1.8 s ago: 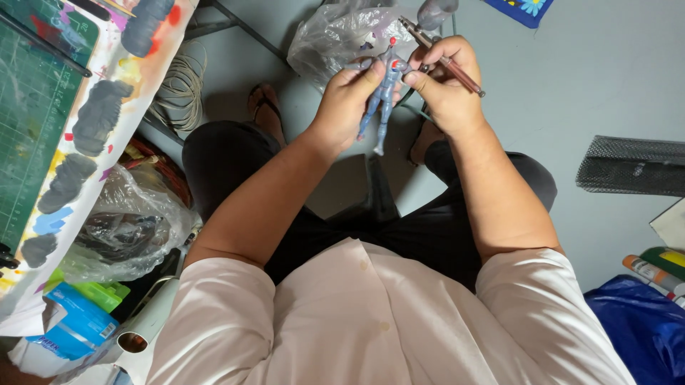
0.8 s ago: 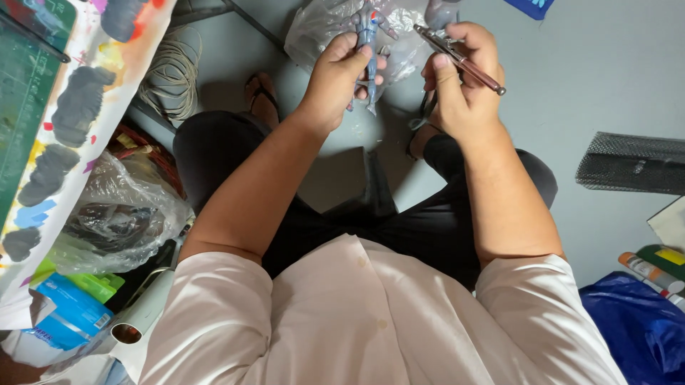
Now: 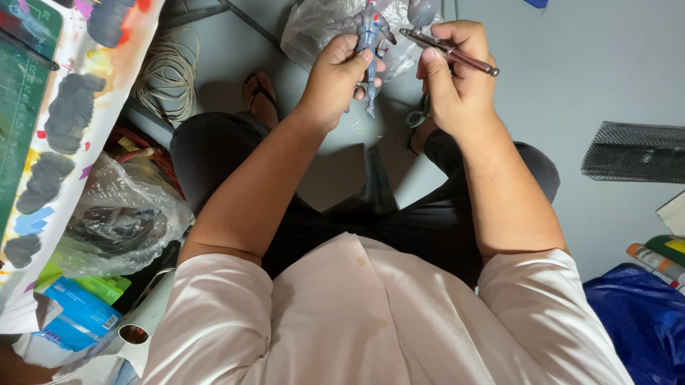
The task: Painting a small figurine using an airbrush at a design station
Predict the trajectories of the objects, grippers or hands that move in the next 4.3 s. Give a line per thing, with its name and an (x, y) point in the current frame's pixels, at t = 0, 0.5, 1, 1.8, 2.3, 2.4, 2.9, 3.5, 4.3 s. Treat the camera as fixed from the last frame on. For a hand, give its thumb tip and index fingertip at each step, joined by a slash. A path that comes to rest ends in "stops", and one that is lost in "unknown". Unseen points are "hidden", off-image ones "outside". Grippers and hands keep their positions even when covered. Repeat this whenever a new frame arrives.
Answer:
blue-gray action figurine: (367, 41) (369, 43) (369, 44) (370, 48) (370, 47) (370, 48) (370, 47) (356, 23) (367, 36)
airbrush with red handle and paint cup: (447, 50) (446, 52) (444, 53) (458, 49) (459, 49) (460, 50) (459, 55) (434, 86) (475, 64)
left hand: (368, 54)/(372, 48) (369, 54)/(373, 49) (370, 56)/(374, 53) (371, 60)/(370, 45) (371, 62)/(372, 43) (371, 62)/(371, 42) (371, 62)/(372, 42) (355, 40)/(355, 17) (365, 52)/(365, 31)
right hand: (430, 50)/(439, 37) (429, 51)/(435, 40) (426, 53)/(432, 43) (439, 49)/(449, 36) (440, 49)/(451, 38) (441, 48)/(451, 37) (441, 54)/(451, 44) (423, 92)/(412, 87) (457, 60)/(471, 52)

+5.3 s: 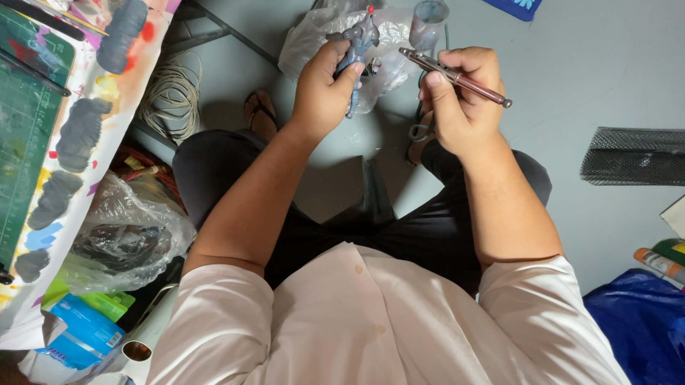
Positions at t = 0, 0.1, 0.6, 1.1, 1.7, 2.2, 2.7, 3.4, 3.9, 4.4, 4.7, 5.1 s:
blue-gray action figurine: (356, 52) (358, 53) (362, 55) (364, 56) (365, 66) (365, 67) (365, 68) (364, 55) (354, 52) (353, 52) (354, 54) (359, 51)
airbrush with red handle and paint cup: (454, 76) (447, 79) (447, 73) (456, 66) (430, 79) (424, 80) (420, 79) (456, 60) (464, 69) (451, 75) (449, 76) (449, 64)
left hand: (358, 66)/(354, 47) (358, 66)/(355, 47) (362, 69)/(361, 50) (365, 72)/(366, 59) (369, 75)/(366, 66) (370, 76)/(364, 69) (370, 75)/(366, 78) (362, 67)/(366, 62) (358, 61)/(357, 36) (354, 61)/(352, 38) (356, 63)/(353, 41) (357, 54)/(362, 61)
right hand: (437, 74)/(449, 67) (430, 78)/(441, 68) (431, 72)/(444, 64) (439, 64)/(448, 54) (414, 80)/(421, 66) (407, 79)/(416, 68) (405, 80)/(413, 70) (439, 56)/(458, 45) (443, 67)/(454, 51) (433, 72)/(445, 62) (432, 73)/(444, 63) (430, 62)/(438, 44)

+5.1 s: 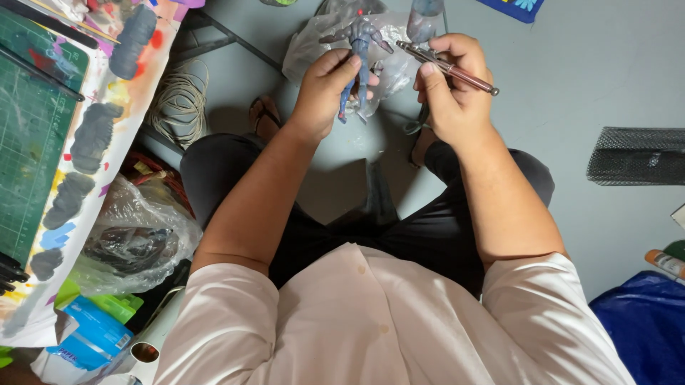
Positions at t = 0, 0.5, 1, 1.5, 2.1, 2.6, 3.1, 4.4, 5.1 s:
blue-gray action figurine: (360, 56) (360, 59) (362, 59) (364, 61) (360, 57) (362, 55) (387, 74) (395, 90) (391, 93)
airbrush with red handle and paint cup: (446, 66) (436, 70) (451, 61) (446, 65) (442, 71) (457, 59) (444, 45) (432, 60) (426, 62)
left hand: (358, 59)/(363, 65) (362, 61)/(362, 70) (364, 71)/(361, 66) (364, 73)/(364, 65) (359, 65)/(362, 62) (360, 65)/(363, 59) (385, 89)/(384, 75) (378, 88)/(378, 64) (372, 80)/(377, 73)
right hand: (428, 65)/(436, 47) (420, 68)/(429, 58) (431, 61)/(442, 51) (428, 63)/(437, 55) (423, 71)/(432, 65) (439, 60)/(445, 56) (401, 78)/(438, 44) (398, 90)/(433, 59) (393, 89)/(428, 62)

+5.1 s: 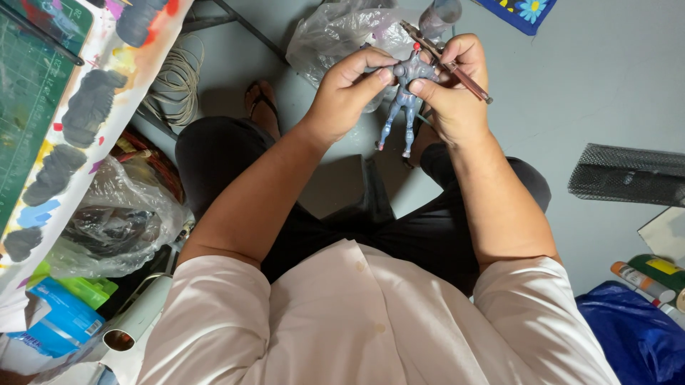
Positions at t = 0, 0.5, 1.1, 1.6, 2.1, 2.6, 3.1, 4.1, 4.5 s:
blue-gray action figurine: (408, 91) (406, 95) (406, 94) (411, 75) (403, 62) (390, 56) stops
airbrush with red handle and paint cup: (446, 62) (441, 66) (440, 65) (445, 51) (479, 48) (469, 72) stops
left hand: (389, 75)/(395, 68) (390, 76)/(392, 70) (393, 73)/(394, 80) (399, 81)/(407, 82) (387, 68)/(397, 73) (379, 63)/(382, 70) stops
right hand: (410, 86)/(448, 62) (410, 90)/(442, 68) (409, 89)/(442, 64) (413, 69)/(446, 48) (463, 39)/(478, 39) (452, 67)/(465, 51) (450, 66)/(459, 57) stops

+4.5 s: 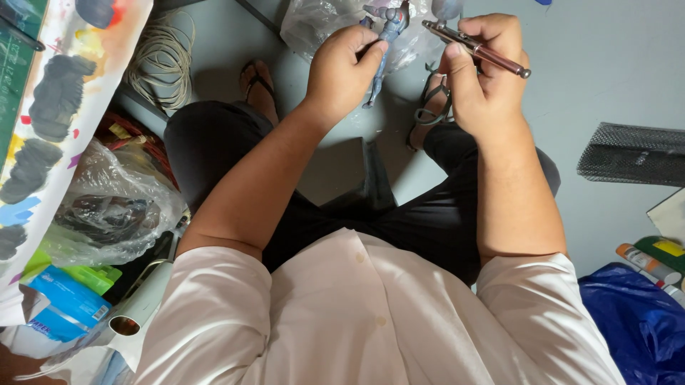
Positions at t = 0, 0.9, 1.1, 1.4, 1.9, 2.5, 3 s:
right hand: (455, 43)/(469, 35) (451, 45)/(465, 36) (445, 51)/(455, 40) (447, 47)/(461, 38) stops

